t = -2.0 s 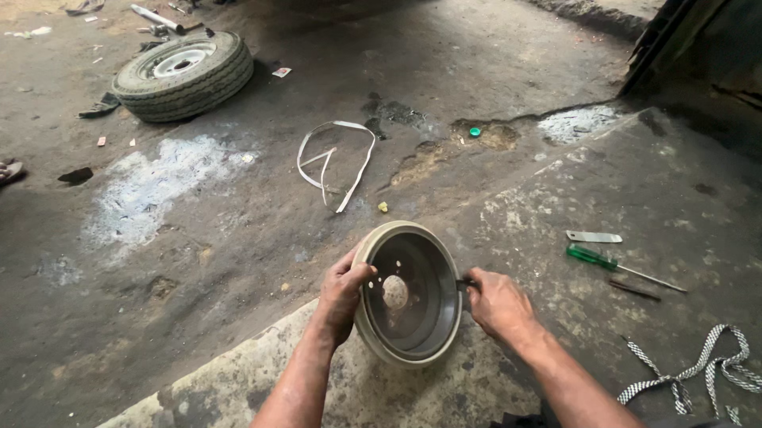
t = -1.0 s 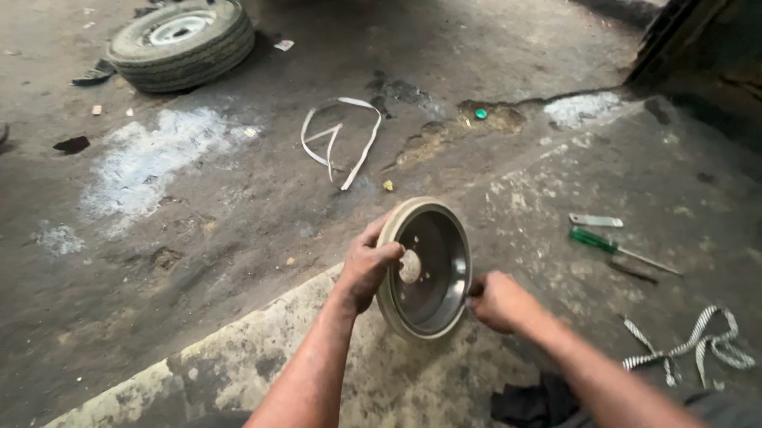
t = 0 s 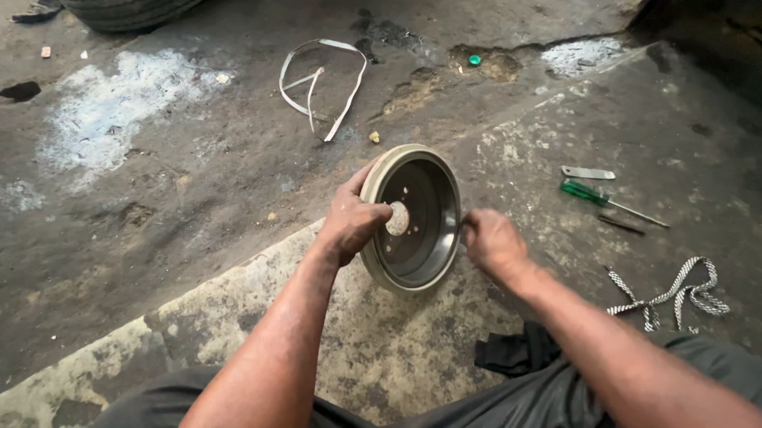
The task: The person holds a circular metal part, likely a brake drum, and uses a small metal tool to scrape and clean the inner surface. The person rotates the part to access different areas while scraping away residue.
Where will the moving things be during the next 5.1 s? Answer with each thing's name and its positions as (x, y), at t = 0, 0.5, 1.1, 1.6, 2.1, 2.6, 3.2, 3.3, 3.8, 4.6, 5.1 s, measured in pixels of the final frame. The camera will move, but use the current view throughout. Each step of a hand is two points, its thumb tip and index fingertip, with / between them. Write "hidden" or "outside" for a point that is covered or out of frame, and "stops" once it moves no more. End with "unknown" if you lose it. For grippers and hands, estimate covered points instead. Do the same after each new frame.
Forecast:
small dark metal scraper: (463, 226) (452, 259) (472, 228) (475, 207) (472, 218) (462, 224) (455, 225) (440, 244) (457, 224) (472, 220) (474, 224)
left hand: (387, 213)/(387, 159) (386, 210)/(384, 156) (387, 213)/(386, 158) (373, 207)/(368, 165) (372, 207)/(370, 168) (378, 205)/(377, 160) (393, 204)/(389, 157) (396, 206)/(393, 159) (396, 208)/(393, 160) (364, 208)/(361, 175) (362, 214)/(359, 188)
right hand: (466, 229)/(463, 226) (448, 267)/(448, 266) (469, 238)/(462, 229) (470, 209)/(468, 208) (465, 224)/(468, 222) (456, 229)/(462, 227) (452, 240)/(454, 231) (436, 255)/(433, 247) (452, 238)/(451, 228) (465, 229)/(469, 231) (464, 232)/(468, 231)

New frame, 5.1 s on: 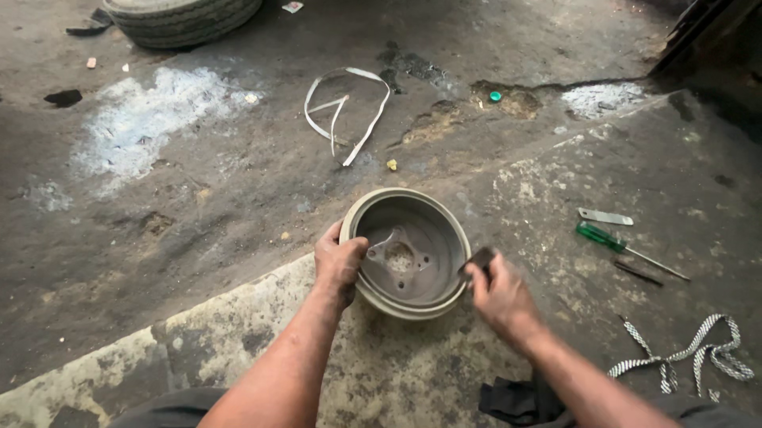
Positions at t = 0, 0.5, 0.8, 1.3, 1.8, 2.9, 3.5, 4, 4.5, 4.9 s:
small dark metal scraper: (476, 262) (462, 276) (465, 271) (463, 278) (469, 260) (498, 249) (448, 290) (456, 281) (474, 255) (451, 297)
left hand: (364, 242)/(363, 216) (364, 241)/(356, 221) (364, 242)/(357, 222) (368, 241)/(356, 221) (367, 246)/(356, 226) (358, 231)/(354, 206) (346, 230)/(350, 209) (347, 230)/(350, 206) (353, 233)/(356, 212) (351, 227)/(353, 203)
right hand: (466, 269)/(470, 268) (461, 270)/(469, 266) (462, 267)/(472, 262) (460, 274)/(464, 273) (461, 273)/(468, 264) (486, 255)/(480, 253) (447, 287)/(444, 285) (449, 287)/(450, 281) (463, 270)/(462, 271) (450, 288)/(448, 284)

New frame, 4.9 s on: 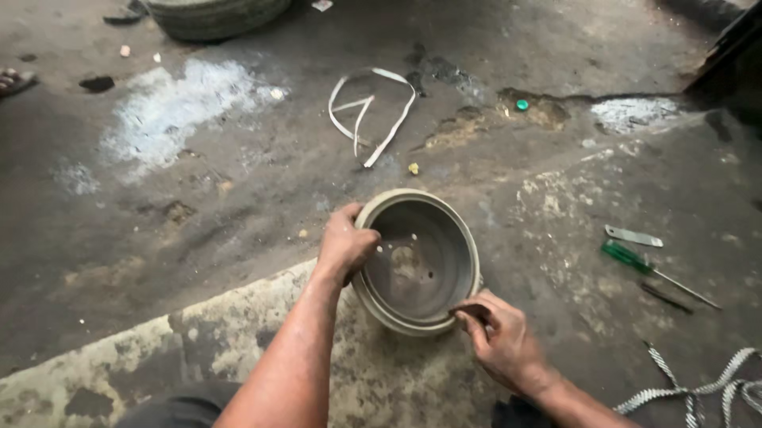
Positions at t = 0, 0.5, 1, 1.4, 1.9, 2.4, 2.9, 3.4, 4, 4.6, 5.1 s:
round metal brake drum: (416, 262) (417, 258) (417, 259) (418, 257) (418, 258) (417, 253) (414, 257) (421, 248) stops
small dark metal scraper: (470, 310) (492, 283) (500, 273) (491, 276) (495, 278) (454, 287) (453, 281) (500, 266) (486, 267) (476, 289) (481, 288)
left hand: (373, 233)/(376, 209) (373, 236)/(376, 211) (371, 235)/(375, 215) (372, 238)/(376, 215) (376, 239)/(379, 216) (375, 234)/(371, 203) (366, 264)/(327, 247) (376, 238)/(368, 203) (371, 238)/(369, 208) (372, 230)/(371, 200) (372, 236)/(369, 206)
right hand: (469, 300)/(468, 296) (479, 291)/(478, 290) (486, 280)/(482, 279) (477, 286)/(478, 283) (481, 286)/(484, 289) (446, 293)/(448, 298) (447, 288)/(448, 290) (487, 270)/(488, 260) (476, 277)/(470, 270) (471, 279)/(470, 272) (469, 293)/(466, 284)

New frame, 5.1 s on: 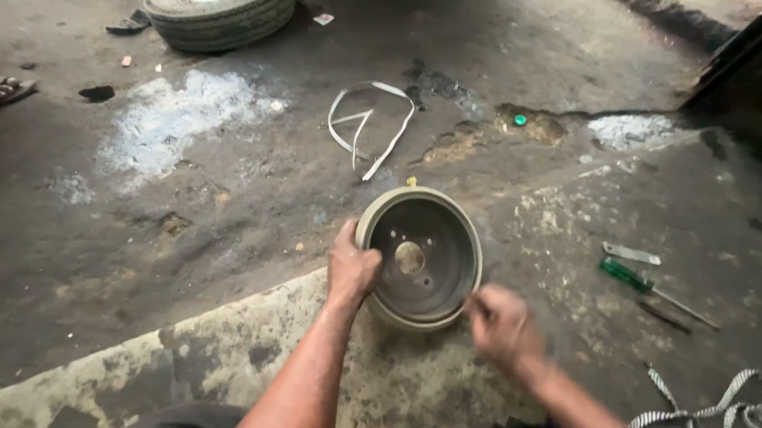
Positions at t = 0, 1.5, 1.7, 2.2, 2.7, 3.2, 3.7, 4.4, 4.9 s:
small dark metal scraper: (480, 307) (474, 305) (457, 317) (462, 318) (477, 303) (487, 291) (458, 331) (450, 347) (488, 289)
left hand: (371, 252)/(369, 222) (371, 253)/(366, 228) (372, 250)/(368, 226) (374, 252)/(371, 228) (379, 251)/(374, 224) (378, 254)/(376, 229) (372, 253)/(370, 226) (375, 274)/(351, 260) (374, 252)/(360, 234)
right hand: (468, 311)/(465, 303) (463, 304)/(462, 295) (457, 308)/(456, 300) (456, 313)/(457, 303) (460, 311)/(460, 303) (471, 302)/(471, 295) (439, 344)/(438, 337) (436, 354)/(434, 345) (479, 289)/(480, 284)

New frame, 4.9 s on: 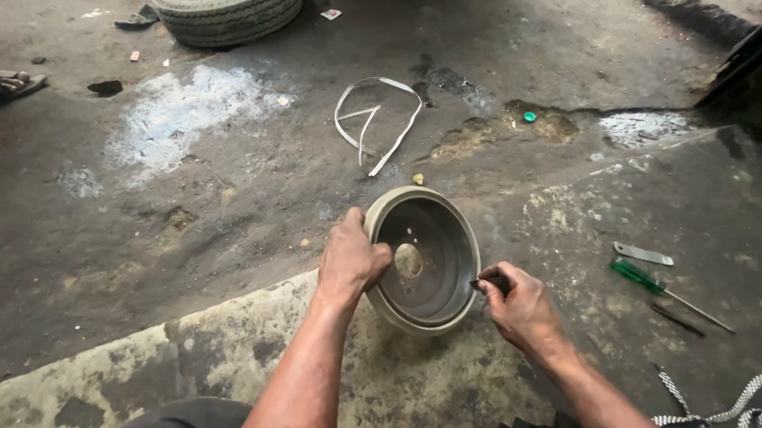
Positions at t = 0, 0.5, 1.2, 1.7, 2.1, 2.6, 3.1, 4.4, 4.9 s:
small dark metal scraper: (492, 283) (473, 308) (483, 290) (490, 287) (480, 309) (474, 316) (498, 281) stops
left hand: (377, 243)/(363, 224) (379, 236)/(367, 219) (381, 240)/(368, 227) (378, 238)/(368, 227) (379, 233)/(367, 222) (374, 237)/(367, 223) (383, 237)/(374, 223) (369, 248)/(355, 237) (372, 247)/(363, 236)
right hand: (482, 282)/(484, 277) (467, 301)/(469, 294) (472, 299)/(476, 291) (473, 292)/(479, 287) (471, 301)/(474, 295) (476, 302)/(476, 300) (488, 284)/(495, 285) (488, 277)/(489, 271) (480, 291)/(482, 285)

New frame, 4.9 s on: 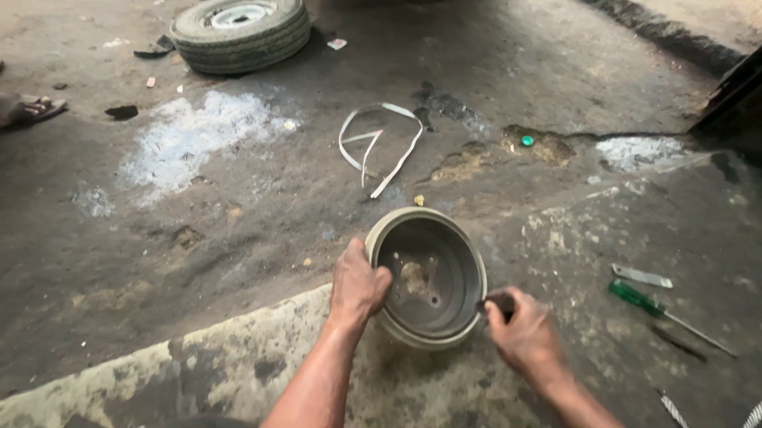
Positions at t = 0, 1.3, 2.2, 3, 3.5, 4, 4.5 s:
round metal brake drum: (425, 277) (424, 275) (446, 319) (402, 279) (402, 279) (425, 282) (436, 277)
small dark metal scraper: (498, 303) (474, 322) hidden hidden hidden hidden hidden
left hand: (376, 266)/(367, 255) (375, 262)/(364, 249) (426, 305)/(393, 277) (402, 277)/(398, 266) (391, 273)/(394, 264) (378, 262)/(370, 255) (404, 287)/(369, 279)
right hand: (482, 309)/(484, 303) (463, 321)/(466, 316) (504, 414)/(508, 406) outside outside (536, 386)/(541, 393) (524, 272)/(551, 295)

